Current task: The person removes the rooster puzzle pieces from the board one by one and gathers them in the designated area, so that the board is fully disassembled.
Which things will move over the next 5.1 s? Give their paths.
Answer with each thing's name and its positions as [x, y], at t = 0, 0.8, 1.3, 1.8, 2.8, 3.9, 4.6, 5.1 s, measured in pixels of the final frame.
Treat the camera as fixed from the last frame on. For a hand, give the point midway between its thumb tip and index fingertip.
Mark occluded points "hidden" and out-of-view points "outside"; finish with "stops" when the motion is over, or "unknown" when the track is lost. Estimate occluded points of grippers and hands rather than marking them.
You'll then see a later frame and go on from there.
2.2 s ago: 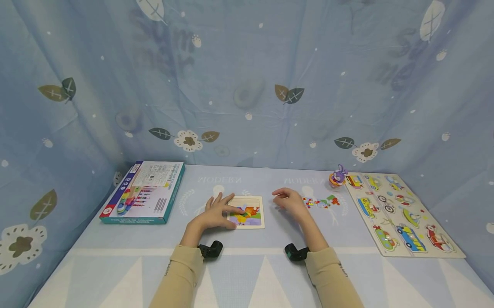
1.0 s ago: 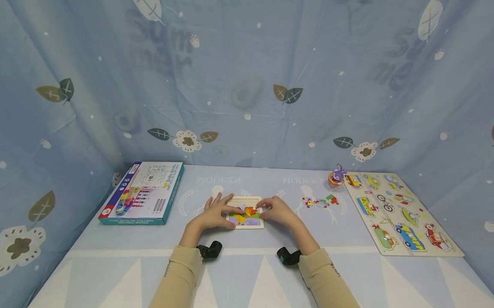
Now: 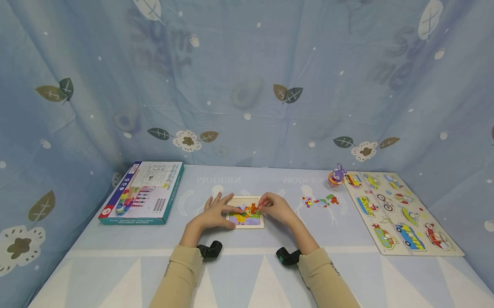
orange and red puzzle piece: [254, 209] [265, 205] [273, 203] [288, 204] [316, 201] [335, 210] [336, 212] [338, 213]
right hand: [257, 207] [266, 202] [275, 201] [290, 200] [320, 199] [339, 209] [342, 208] [331, 198]

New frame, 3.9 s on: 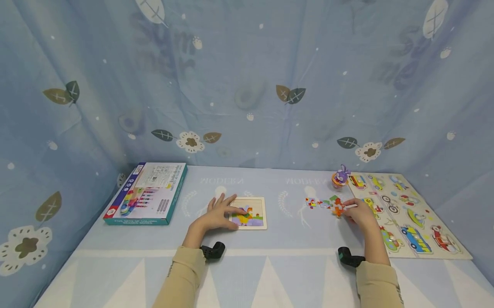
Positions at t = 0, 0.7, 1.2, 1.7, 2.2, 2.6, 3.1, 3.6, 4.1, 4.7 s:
right hand: [343, 210] [346, 209] [335, 200] [323, 198] [310, 198] [301, 197] [288, 197] [272, 198] [259, 201] [246, 209]

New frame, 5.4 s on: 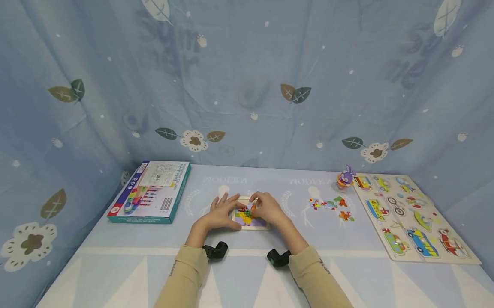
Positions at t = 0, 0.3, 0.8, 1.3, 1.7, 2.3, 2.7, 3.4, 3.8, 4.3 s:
green and yellow puzzle piece: [250, 211] [251, 211] [260, 207] [269, 207] [279, 207] [290, 208] [301, 207] [315, 208] [327, 212] [334, 218]
right hand: [248, 208] [249, 204] [259, 200] [269, 199] [279, 199] [291, 200] [302, 200] [316, 200] [327, 204] [333, 212]

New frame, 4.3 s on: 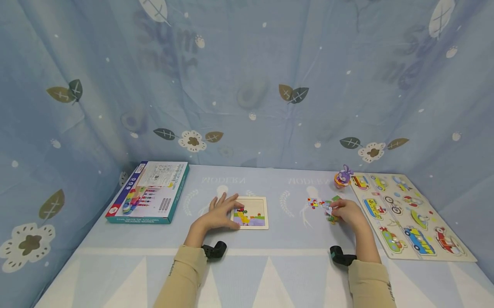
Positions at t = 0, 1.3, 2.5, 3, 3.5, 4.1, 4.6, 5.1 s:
right hand: [331, 211] [316, 196] [301, 198] [293, 198] [274, 199] [257, 201] [246, 206] [240, 212]

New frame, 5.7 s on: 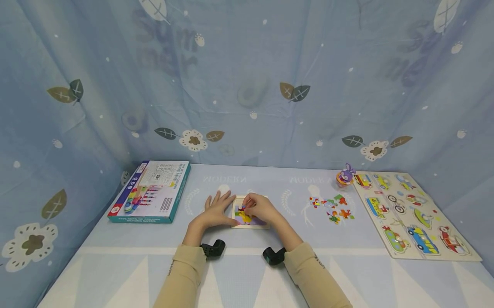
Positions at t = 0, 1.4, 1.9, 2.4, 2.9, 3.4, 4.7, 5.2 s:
purple, red and yellow puzzle piece: [242, 210] [266, 199] [274, 199] [284, 200] [294, 202] [301, 202] [317, 209] [317, 214]
right hand: [242, 209] [268, 198] [275, 198] [286, 198] [296, 199] [303, 199] [321, 208] [320, 212]

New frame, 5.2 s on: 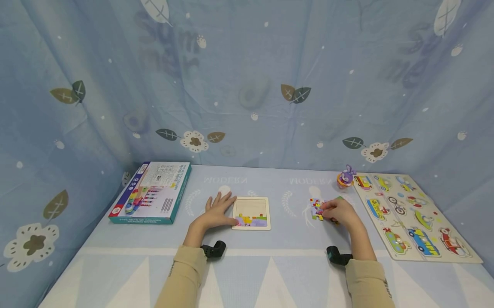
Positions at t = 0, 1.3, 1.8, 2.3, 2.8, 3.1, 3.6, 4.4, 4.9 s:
right hand: [320, 213] [308, 204] [305, 205] [298, 206] [288, 207] [280, 208] [269, 212] [259, 223] [260, 220]

